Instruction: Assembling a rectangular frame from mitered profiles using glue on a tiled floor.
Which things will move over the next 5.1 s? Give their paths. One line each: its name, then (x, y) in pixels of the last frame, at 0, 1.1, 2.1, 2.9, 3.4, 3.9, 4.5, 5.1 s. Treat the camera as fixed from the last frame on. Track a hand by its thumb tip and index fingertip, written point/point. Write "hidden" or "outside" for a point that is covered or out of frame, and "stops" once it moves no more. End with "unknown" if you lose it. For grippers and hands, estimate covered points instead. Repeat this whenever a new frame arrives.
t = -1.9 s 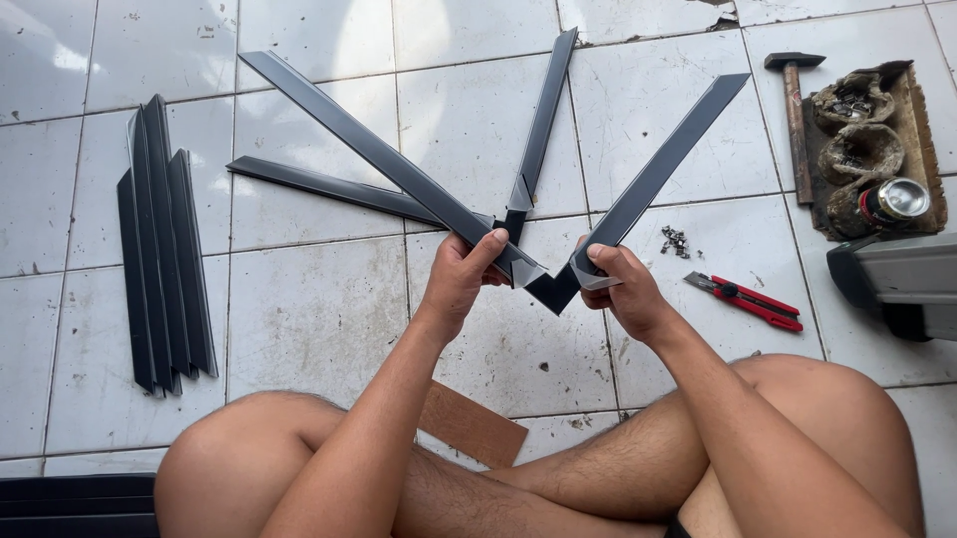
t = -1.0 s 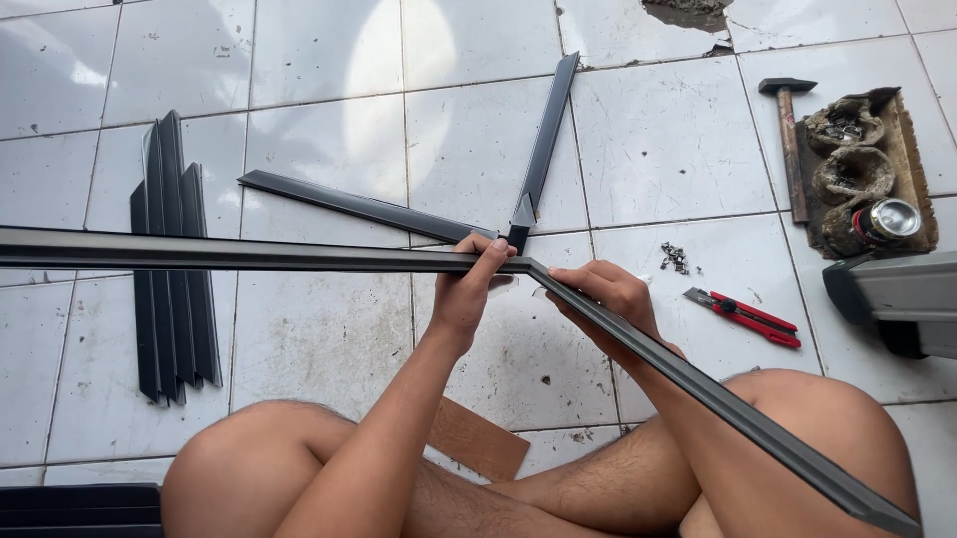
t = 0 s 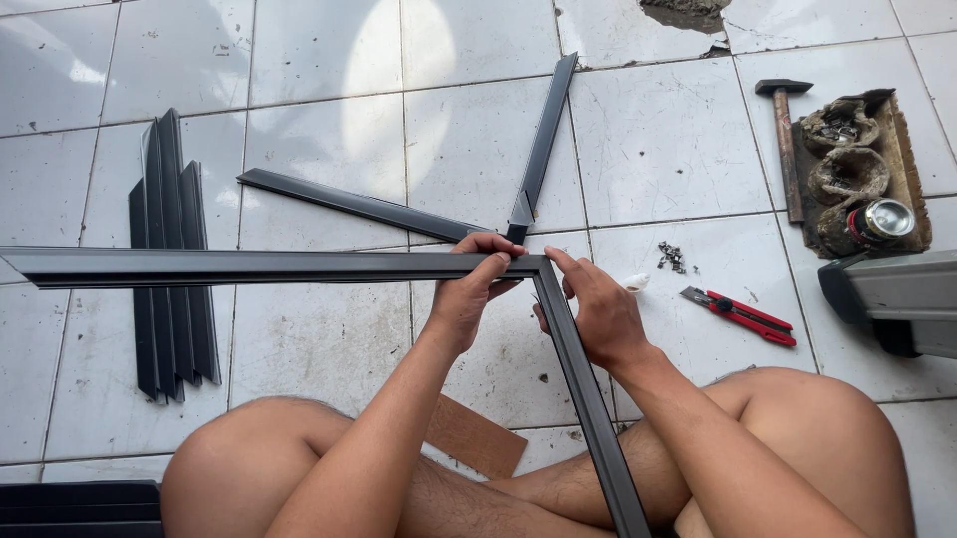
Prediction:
L-shaped black frame half: (321, 266) (413, 206) stops
left hand: (510, 257)/(510, 250) (509, 241)/(517, 275) (508, 241)/(514, 273) (510, 241)/(512, 272) (510, 244)/(510, 275) (510, 246)/(510, 276) (509, 248)/(509, 277) (473, 235)/(516, 267)
right hand: (533, 309)/(546, 251) (571, 257)/(551, 280) stops

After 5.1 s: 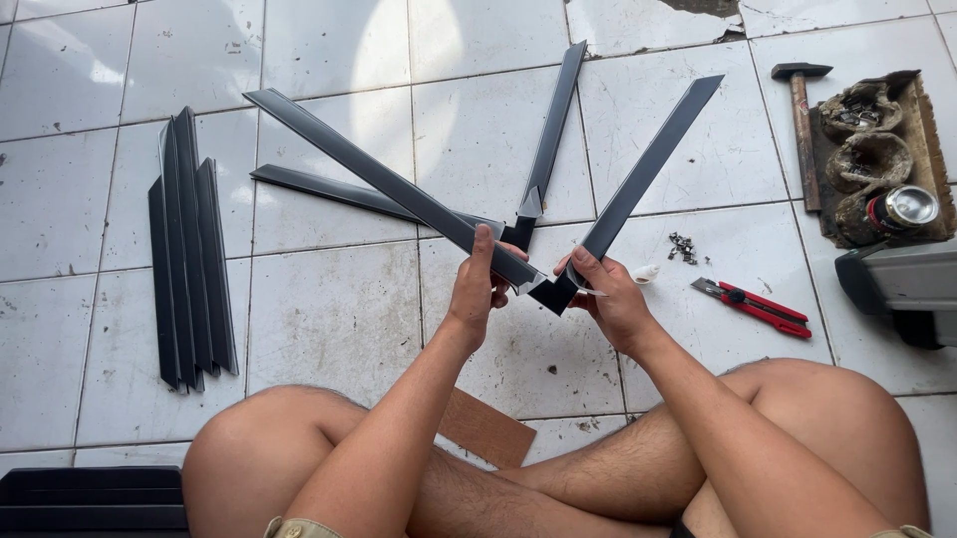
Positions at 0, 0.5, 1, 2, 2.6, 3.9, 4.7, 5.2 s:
L-shaped black frame half: (416, 202) (424, 178) (436, 165) (341, 220) (536, 231) (559, 134) stops
L-shaped black frame half: (378, 203) (378, 203) (401, 203) (349, 170) stops
left hand: (482, 227)/(525, 260) (505, 267)/(506, 275) (525, 239)/(511, 211) (395, 226)/(405, 207) (533, 269)/(520, 198) (502, 305)/(516, 280) (556, 293)/(560, 284) (519, 276)/(515, 282)
right hand: (580, 245)/(556, 269) (594, 234)/(565, 256) (609, 230)/(579, 254) (616, 233)/(550, 259) (544, 302)/(514, 343) (568, 267)/(559, 272) (576, 255)/(556, 254) (565, 266)/(552, 260)

